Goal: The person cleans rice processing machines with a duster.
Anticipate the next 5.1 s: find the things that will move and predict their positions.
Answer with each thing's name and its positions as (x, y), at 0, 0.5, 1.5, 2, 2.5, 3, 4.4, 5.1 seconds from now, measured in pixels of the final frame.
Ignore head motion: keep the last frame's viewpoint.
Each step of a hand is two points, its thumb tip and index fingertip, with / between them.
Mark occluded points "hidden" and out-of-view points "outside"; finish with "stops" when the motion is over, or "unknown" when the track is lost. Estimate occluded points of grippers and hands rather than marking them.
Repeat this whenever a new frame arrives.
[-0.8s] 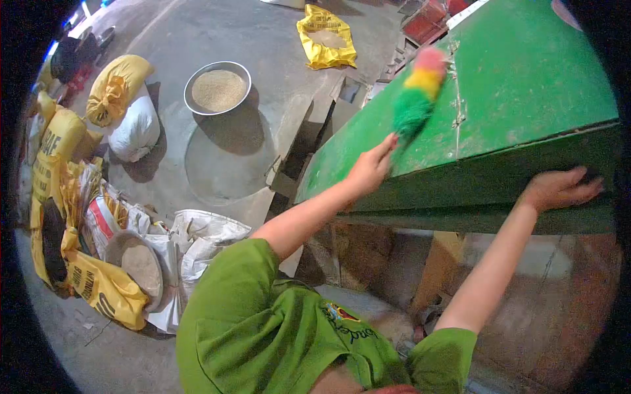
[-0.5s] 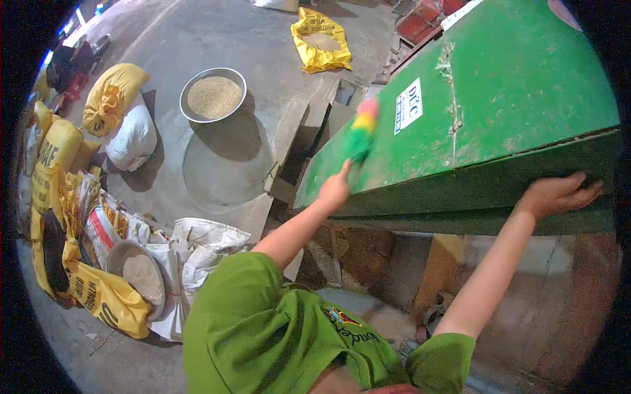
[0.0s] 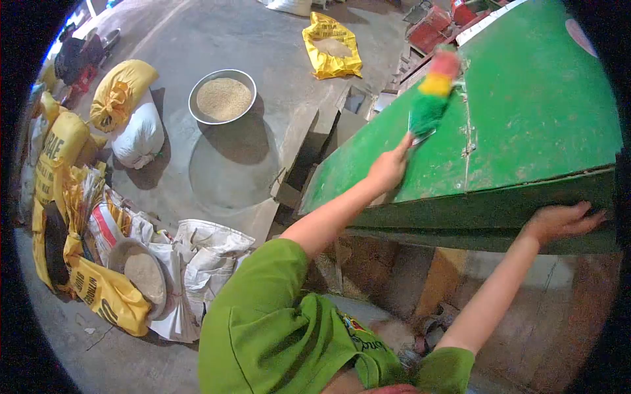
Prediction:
multicolored feather duster: (430, 104) (393, 110) (342, 231) (381, 300) (400, 328) (524, 295) (541, 261) (517, 261)
left hand: (400, 160)/(403, 138) (382, 141)/(383, 132) (341, 249)/(342, 250) (373, 315)/(370, 307) (383, 342)/(382, 321) (466, 282)/(491, 269) (491, 209)/(487, 181) (494, 213)/(496, 185)
right hand: (587, 201)/(602, 210) (587, 203)/(601, 210) (573, 228)/(592, 242) (363, 338)/(350, 342) (371, 350)/(365, 349) (481, 324)/(481, 319) (507, 292)/(499, 291) (473, 280)/(468, 276)

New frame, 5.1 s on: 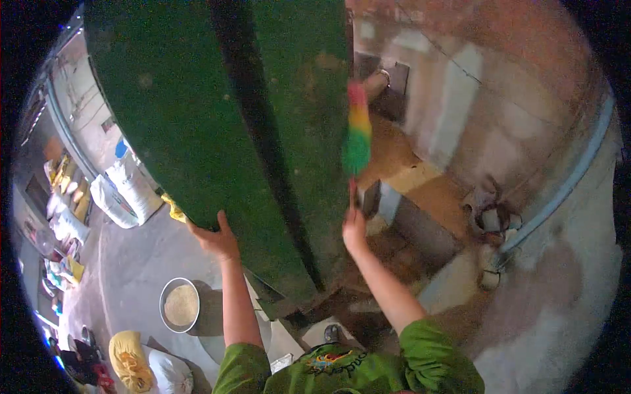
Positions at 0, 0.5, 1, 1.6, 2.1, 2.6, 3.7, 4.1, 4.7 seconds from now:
multicolored feather duster: (357, 148) (345, 117) (327, 102) (330, 166) (324, 209) (323, 238) (346, 247) (351, 245) (355, 247)
right hand: (351, 211)/(347, 213) (327, 197)/(328, 202) (300, 181)/(303, 185) (279, 214)/(278, 222) (274, 231)/(272, 238) (279, 255)/(277, 260) (330, 262)/(326, 268) (354, 269)/(352, 277) (367, 268)/(368, 278)

